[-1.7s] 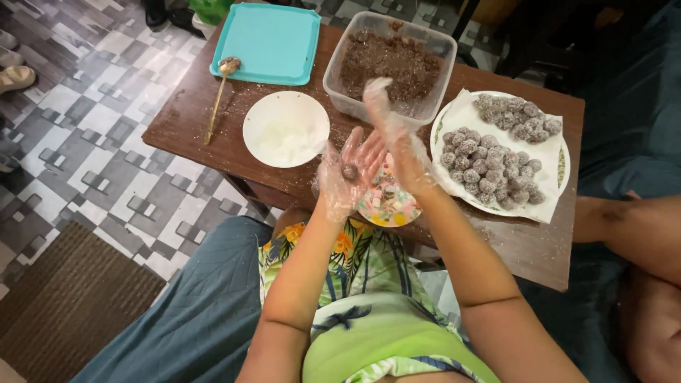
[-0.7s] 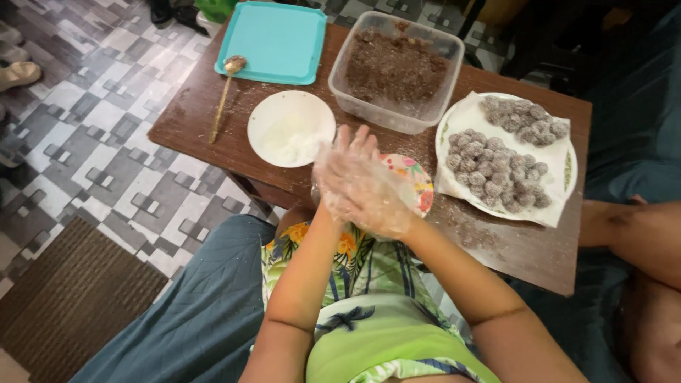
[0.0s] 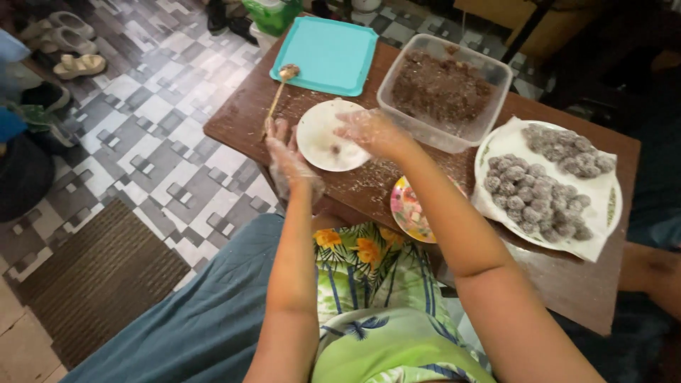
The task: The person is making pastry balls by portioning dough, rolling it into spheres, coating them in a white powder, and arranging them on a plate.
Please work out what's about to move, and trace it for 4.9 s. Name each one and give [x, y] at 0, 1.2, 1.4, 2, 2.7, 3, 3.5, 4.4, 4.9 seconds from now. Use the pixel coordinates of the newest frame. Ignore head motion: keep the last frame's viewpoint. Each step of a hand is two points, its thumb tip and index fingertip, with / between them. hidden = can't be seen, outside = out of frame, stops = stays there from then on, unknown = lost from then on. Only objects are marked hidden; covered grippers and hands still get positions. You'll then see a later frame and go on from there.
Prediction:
small chocolate dough ball: [335, 150] [335, 150] [335, 150] [335, 150] [327, 124] [332, 142] hidden hidden [322, 143]
left hand: [268, 140]/[271, 124] [276, 126]/[283, 107] stops
right hand: [352, 141]/[346, 135] [335, 144]/[327, 134] [343, 137]/[332, 134] [343, 159]/[343, 132] [324, 135]/[321, 131] [338, 153]/[331, 141] [329, 150]/[323, 140] [331, 127]/[327, 123] [333, 163]/[336, 135]

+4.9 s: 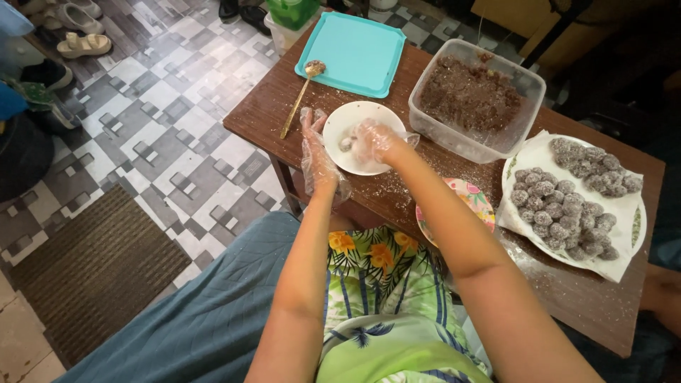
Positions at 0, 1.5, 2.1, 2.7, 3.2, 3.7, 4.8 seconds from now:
small chocolate dough ball: [346, 144] hidden [338, 135] [345, 146] [346, 146] [347, 146] [357, 130]
right hand: [355, 164]/[359, 135] [352, 154]/[344, 126] [339, 154]/[331, 139] [353, 144]/[355, 142] [346, 148]/[341, 129] [362, 146]/[361, 142] [353, 145]/[354, 138]

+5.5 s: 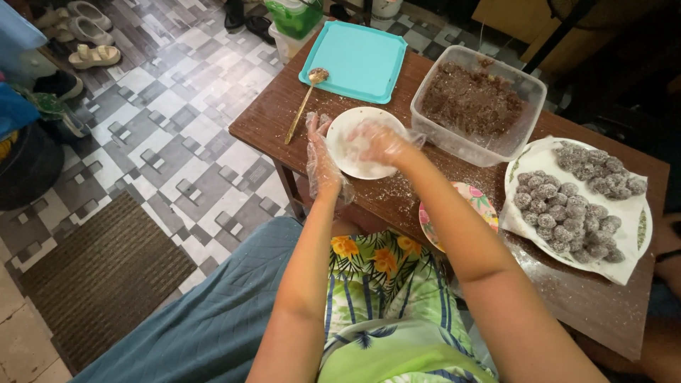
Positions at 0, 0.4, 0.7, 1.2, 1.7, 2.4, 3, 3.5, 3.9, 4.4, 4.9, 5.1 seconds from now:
small chocolate dough ball: [350, 136] [351, 152] [350, 151] [349, 150] [354, 154] [358, 130] [349, 151] [362, 124] [360, 128] [376, 129] [471, 145] [514, 152]
left hand: [312, 133]/[316, 113] [312, 132]/[318, 113] [313, 132]/[318, 113] [312, 130]/[317, 111] [313, 130]/[317, 111] [312, 131]/[316, 112] [313, 130]/[316, 112] [313, 131]/[317, 113] [315, 131]/[319, 112] [318, 128]/[319, 113] [310, 148]/[306, 128] [294, 157]/[282, 137]
right hand: [356, 158]/[351, 143] [360, 165]/[363, 155] [349, 156]/[347, 151] [361, 153]/[356, 140] [364, 159]/[361, 150] [356, 152]/[356, 138] [363, 150]/[355, 142] [354, 140]/[348, 132] [359, 136]/[357, 128] [364, 138]/[365, 132] [385, 143]/[376, 130] [418, 122]/[425, 126]

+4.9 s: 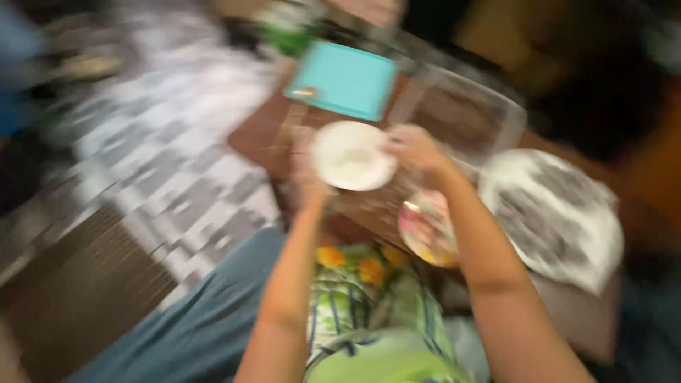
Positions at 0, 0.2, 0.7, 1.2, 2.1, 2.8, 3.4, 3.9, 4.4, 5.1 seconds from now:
small chocolate dough ball: [470, 170] [511, 181] [633, 213] [642, 260] [625, 267] stops
left hand: [317, 158]/[315, 139] [301, 165]/[291, 145] [299, 151]/[302, 130] [330, 154]/[335, 133] [316, 153]/[321, 137] stops
right hand: [388, 161]/[382, 148] [422, 144]/[429, 148] [613, 219]/[611, 208] [644, 263]/[638, 251] [631, 255]/[631, 265] [660, 255]/[657, 245] [561, 249]/[593, 252] [660, 242]/[670, 222] [655, 268]/[669, 248] [631, 254]/[631, 255]

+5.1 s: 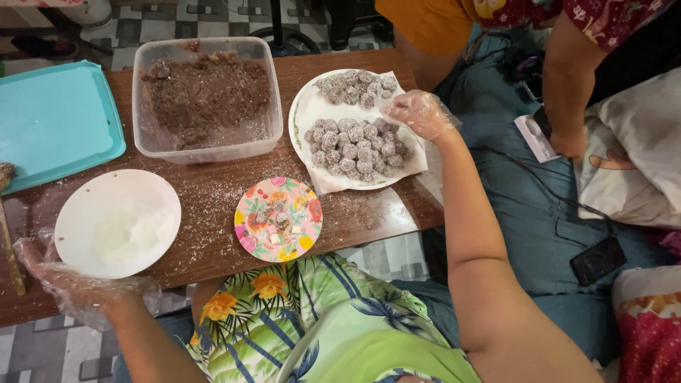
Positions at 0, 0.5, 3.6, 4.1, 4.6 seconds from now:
small chocolate dough ball: [389, 127] hidden hidden [375, 112] [374, 116]
right hand: [387, 110]/[390, 108] [372, 128]/[372, 116] [363, 128]/[356, 106] [367, 116]/[364, 103] [367, 123]/[363, 110]

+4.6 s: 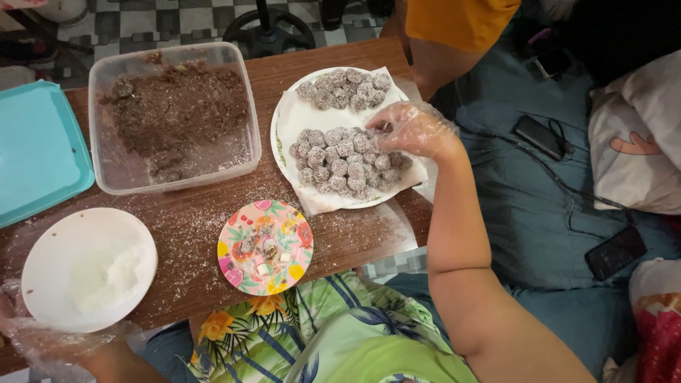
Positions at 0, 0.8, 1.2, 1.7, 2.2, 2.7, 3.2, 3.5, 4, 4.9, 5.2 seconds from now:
left hand: outside [14, 318]/[0, 293] [14, 325]/[3, 295] [26, 347]/[7, 297] [19, 342]/[9, 295] [24, 341]/[12, 296] [23, 320]/[13, 294] [21, 327]/[10, 294] [23, 321]/[12, 293] [32, 324]/[13, 293] [125, 320]/[24, 315]
right hand: [368, 145]/[364, 128] [348, 160]/[344, 150] [359, 141]/[354, 134] [400, 138]/[374, 131] [399, 140]/[384, 130] [380, 152]/[378, 147] [392, 132]/[384, 127] [385, 128]/[392, 127] [338, 136]/[339, 139] [375, 128]/[372, 125] [378, 133]/[364, 131]

